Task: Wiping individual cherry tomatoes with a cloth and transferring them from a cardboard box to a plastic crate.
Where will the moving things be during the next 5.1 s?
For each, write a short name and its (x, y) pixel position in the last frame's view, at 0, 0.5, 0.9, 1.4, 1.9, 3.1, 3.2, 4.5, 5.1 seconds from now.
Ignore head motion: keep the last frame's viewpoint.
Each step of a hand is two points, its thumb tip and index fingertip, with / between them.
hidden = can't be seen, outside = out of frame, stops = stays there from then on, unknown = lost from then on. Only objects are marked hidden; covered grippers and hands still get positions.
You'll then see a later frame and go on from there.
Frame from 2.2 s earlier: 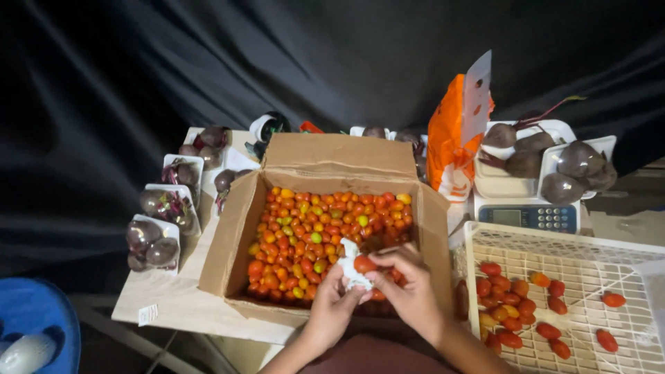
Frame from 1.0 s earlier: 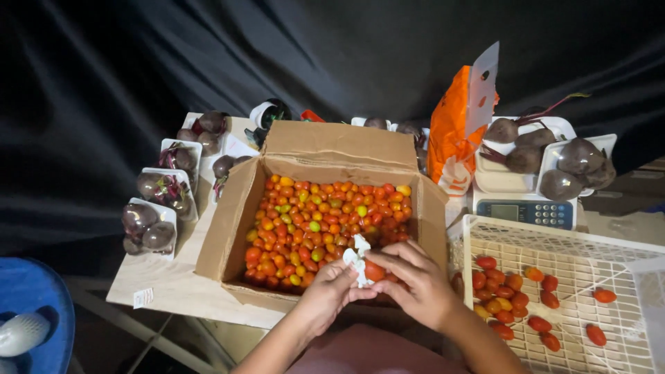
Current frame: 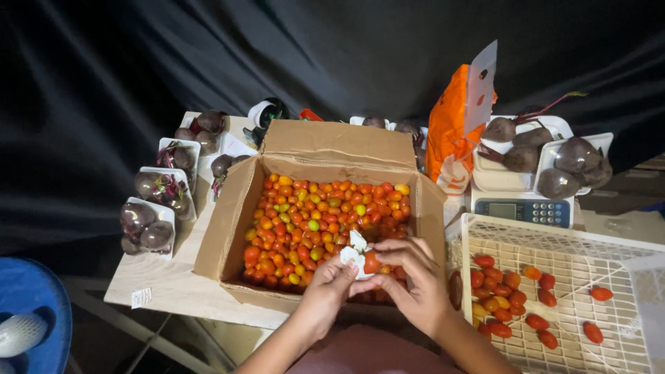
crumpled white cloth: (354, 256) (359, 251) (347, 244) (371, 248) (362, 254) (355, 249) (355, 249) (350, 261) (363, 264)
left hand: (358, 262)/(374, 258) (364, 258)/(379, 257) (331, 244)/(358, 241) (372, 254)/(384, 253) (362, 263)/(374, 260) (356, 255)/(365, 250) (356, 255)/(366, 249) (352, 256)/(362, 256) (369, 263)/(378, 257)
right hand: (374, 277)/(378, 260) (379, 268)/(382, 259) (360, 276)/(364, 245) (365, 280)/(379, 255) (363, 279)/(381, 260) (374, 270)/(374, 263) (371, 271)/(374, 264) (360, 275)/(361, 254) (380, 273)/(374, 248)

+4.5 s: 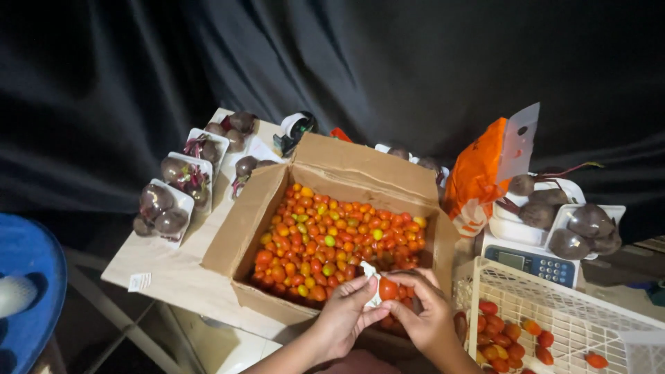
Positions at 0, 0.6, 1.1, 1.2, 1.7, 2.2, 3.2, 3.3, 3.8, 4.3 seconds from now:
crumpled white cloth: (371, 284) (384, 289) (396, 301) (394, 303) (291, 269) (320, 274) (375, 294) stops
red cherry tomato: (388, 289) (406, 291) (419, 314) (441, 306) hidden hidden hidden hidden hidden hidden
left hand: (375, 280)/(383, 281) (391, 289)/(399, 285) (403, 306)/(411, 303) (395, 300)/(401, 299) (289, 258)/(296, 264) (310, 273)/(327, 269) (381, 296)/(390, 295) (377, 295)/(389, 292) (382, 298)/(393, 302) (384, 296)/(393, 292)
right hand: (384, 299)/(388, 279) (403, 301)/(401, 275) (420, 320)/(411, 294) (444, 313)/(437, 294) (509, 319)/(517, 308) (412, 296)/(413, 302) (395, 306)/(390, 294) (401, 304)/(396, 288) (395, 298)/(393, 283) (388, 305)/(392, 282)

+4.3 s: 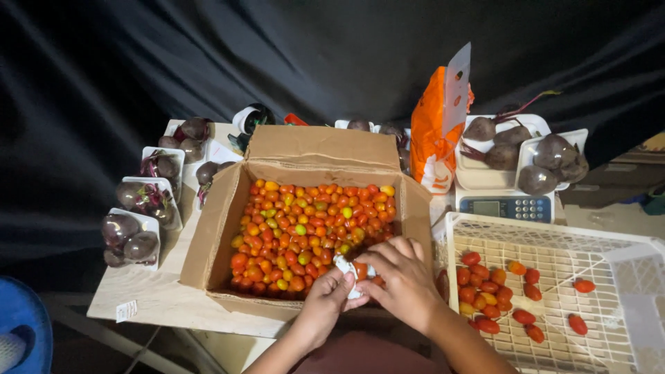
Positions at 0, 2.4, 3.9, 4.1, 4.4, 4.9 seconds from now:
crumpled white cloth: (348, 274) (350, 258) (346, 275) (332, 261) (274, 248) (260, 256)
red cherry tomato: (359, 270) (367, 275) (367, 277) (405, 266) hidden hidden
left hand: (353, 275)/(365, 269) (356, 266)/(368, 260) (348, 273)/(355, 264) (326, 259)/(333, 250) (274, 250)/(272, 241) (249, 255)/(259, 251)
right hand: (358, 284)/(359, 260) (358, 281)/(357, 267) (365, 287)/(358, 265) (404, 275)/(402, 256) (489, 286)/(498, 266) (389, 228)/(385, 220)

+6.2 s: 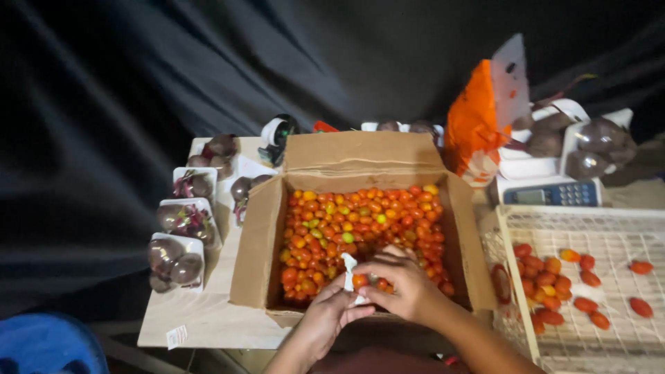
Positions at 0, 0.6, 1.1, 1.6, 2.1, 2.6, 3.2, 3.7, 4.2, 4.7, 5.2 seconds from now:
crumpled white cloth: (350, 276) (405, 269) (434, 266) (467, 252) (467, 250) (449, 251) (436, 252) (435, 260) (435, 261) (431, 267) (429, 267)
oblong red cherry tomato: (361, 280) (402, 270) (437, 276) (468, 260) (492, 257) (476, 247) (462, 253) (459, 262) (465, 268) (454, 271) (454, 270)
left hand: (356, 293)/(367, 275) (391, 262)/(410, 255) (421, 262)/(429, 267) (454, 250)/(465, 252) (450, 244)/(475, 236) (455, 253)/(458, 250) (439, 254)/(443, 249) (433, 263)/(431, 257) (437, 263)/(439, 256) (437, 270)/(439, 262) (437, 272)/(438, 267)
right hand: (359, 291)/(354, 276) (433, 273)/(423, 268) (449, 264)/(449, 263) (484, 244)/(479, 243) (501, 256)/(497, 253) (478, 261)/(480, 239) (471, 263)/(455, 243) (475, 263)/(452, 248) (465, 276)/(452, 255) (461, 280)/(446, 259) (458, 277)/(446, 256)

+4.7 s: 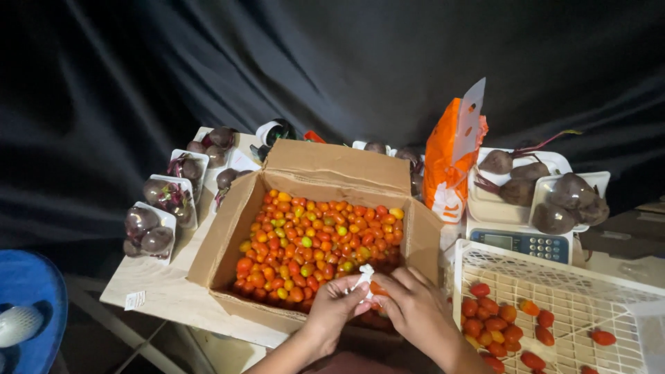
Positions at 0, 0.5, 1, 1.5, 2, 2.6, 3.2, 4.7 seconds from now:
crumpled white cloth: (365, 282) (360, 281) (361, 278) (362, 274) (362, 279) (354, 274) (290, 269) (338, 271)
oblong red cherry tomato: (378, 289) (373, 285) (370, 287) (375, 284) (371, 294) (425, 286) hidden hidden
left hand: (368, 286)/(373, 279) (365, 287)/(370, 283) (362, 288)/(367, 282) (360, 284)/(367, 278) (363, 290)/(365, 279) (351, 284)/(351, 276) (277, 271)/(285, 270) (336, 275)/(344, 263)
right hand: (383, 298)/(374, 276) (374, 293)/(369, 271) (375, 296)/(368, 274) (376, 292)/(374, 276) (374, 300)/(366, 284) (422, 294)/(426, 281) (422, 251)/(419, 241) (347, 287)/(345, 265)

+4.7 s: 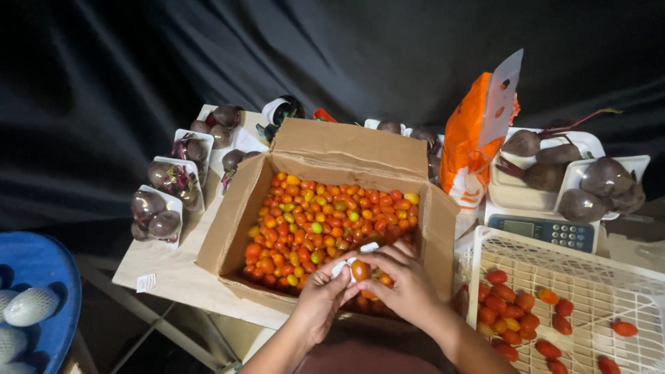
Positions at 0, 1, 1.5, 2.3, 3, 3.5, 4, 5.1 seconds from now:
crumpled white cloth: (350, 263) (349, 261) (361, 266) (364, 274) (366, 278) (363, 273) (363, 278) (285, 252)
orange cherry tomato: (359, 270) (363, 282) (368, 280) (372, 276) (372, 280) (374, 282) (376, 287) hidden
left hand: (348, 268)/(357, 255) (344, 270)/(348, 263) (356, 277)/(368, 267) (362, 281)/(369, 272) (363, 281)/(373, 272) (364, 279)/(371, 266) (365, 285)/(371, 271) (273, 258)/(280, 248)
right hand: (361, 281)/(358, 258) (365, 296)/(359, 272) (368, 292)/(365, 271) (369, 288)/(372, 269) (369, 293)/(368, 268) (369, 297)/(371, 266) (366, 298)/(371, 274) (366, 273)/(364, 263)

